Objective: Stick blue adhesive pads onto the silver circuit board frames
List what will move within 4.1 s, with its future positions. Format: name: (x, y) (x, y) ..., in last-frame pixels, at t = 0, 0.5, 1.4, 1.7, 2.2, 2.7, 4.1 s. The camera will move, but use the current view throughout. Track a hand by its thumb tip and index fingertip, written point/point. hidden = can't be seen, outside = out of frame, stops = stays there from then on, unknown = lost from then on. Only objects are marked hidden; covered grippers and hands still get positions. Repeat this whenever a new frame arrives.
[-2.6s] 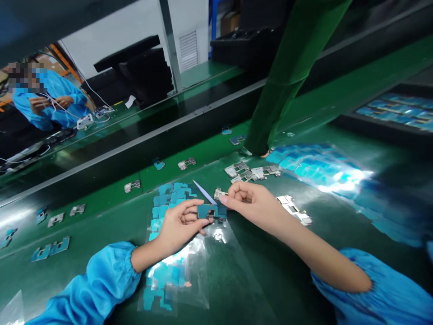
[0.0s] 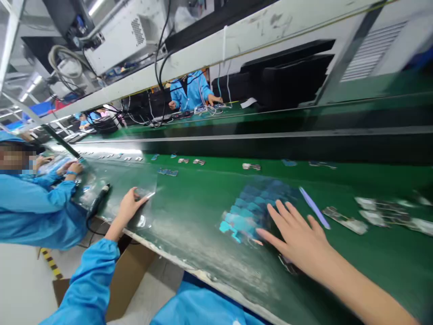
silver circuit board frame: (288, 264) (288, 264) (288, 264) (288, 264) (288, 264) (329, 271) (334, 273)
blue adhesive pad: hidden hidden hidden hidden (347, 255) (335, 274) (336, 269)
clear sheet full of blue pads: (250, 212) (250, 212) (212, 203) (212, 192) stops
clear sheet with few blue pads: hidden (269, 244) (278, 239) (295, 209) stops
left hand: (143, 196)/(134, 188) (154, 181)/(152, 175) (216, 208)/(217, 196) (281, 216)/(289, 209) (324, 289)/(313, 249) (324, 281)/(323, 257) (323, 271)/(322, 258)
right hand: (259, 226)/(266, 206) (271, 234)/(274, 208) (291, 216)/(285, 211) (303, 216)/(295, 217) (375, 260)/(374, 268) (355, 272)/(351, 285) (365, 289)/(349, 271)

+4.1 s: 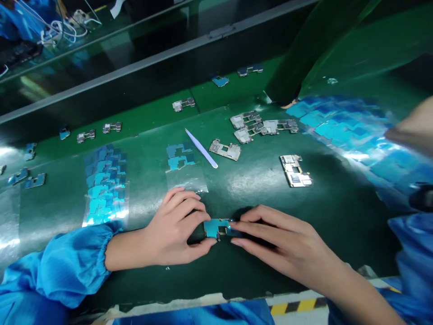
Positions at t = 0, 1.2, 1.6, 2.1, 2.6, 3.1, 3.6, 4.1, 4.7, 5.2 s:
silver circuit board frame: (221, 229) (219, 228) (219, 229) (219, 229) (220, 230) (222, 233) (213, 136) (174, 50) (151, 38) (151, 38)
blue adhesive pad: (221, 227) (217, 226) (217, 226) (217, 226) (219, 230) (224, 238) (216, 127) (173, 42) (151, 38) (151, 38)
silver circuit board frame: (183, 105) (183, 105) (183, 105) (183, 105) (183, 105) (183, 105) (183, 105) (210, 61) (151, 141) (155, 144)
left hand: (213, 237)/(210, 222) (214, 238)/(211, 222) (215, 238)/(211, 223) (216, 242)/(210, 225) (214, 242)/(208, 223) (209, 255)/(216, 237) (191, 160)/(194, 149) (172, 91)/(174, 92) (165, 153)/(167, 138) (171, 160)/(174, 138)
right hand: (240, 237)/(229, 227) (240, 234)/(230, 226) (241, 234)/(230, 226) (241, 232)/(231, 227) (239, 238)/(229, 229) (237, 258)/(220, 236) (249, 125)/(249, 108) (201, 92)/(212, 69) (183, 157)/(178, 156) (189, 158)/(177, 159)

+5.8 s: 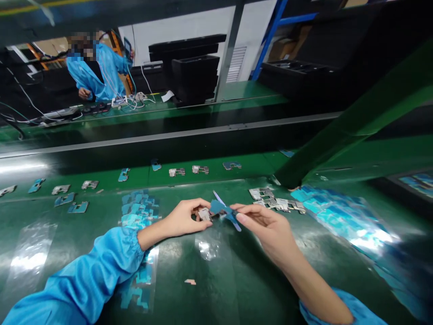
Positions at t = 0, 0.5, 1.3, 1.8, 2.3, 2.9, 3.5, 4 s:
silver circuit board frame: (205, 215) (211, 222) (211, 216) (212, 217) (213, 217) (214, 217) (213, 217) (206, 202)
blue adhesive pad: (223, 209) (217, 221) (217, 215) (218, 216) (218, 216) (220, 216) (218, 217) (210, 202)
left hand: (211, 224)/(213, 210) (214, 234)/(222, 216) (216, 229)/(213, 210) (216, 229)/(213, 211) (216, 230)/(214, 211) (218, 231)/(214, 212) (218, 231)/(213, 212) (204, 196)/(199, 192)
right hand: (235, 216)/(235, 215) (230, 220)/(229, 220) (229, 216)/(228, 216) (228, 215)/(228, 217) (229, 214)/(227, 216) (229, 215)/(228, 216) (227, 214)/(227, 214) (226, 201)/(224, 192)

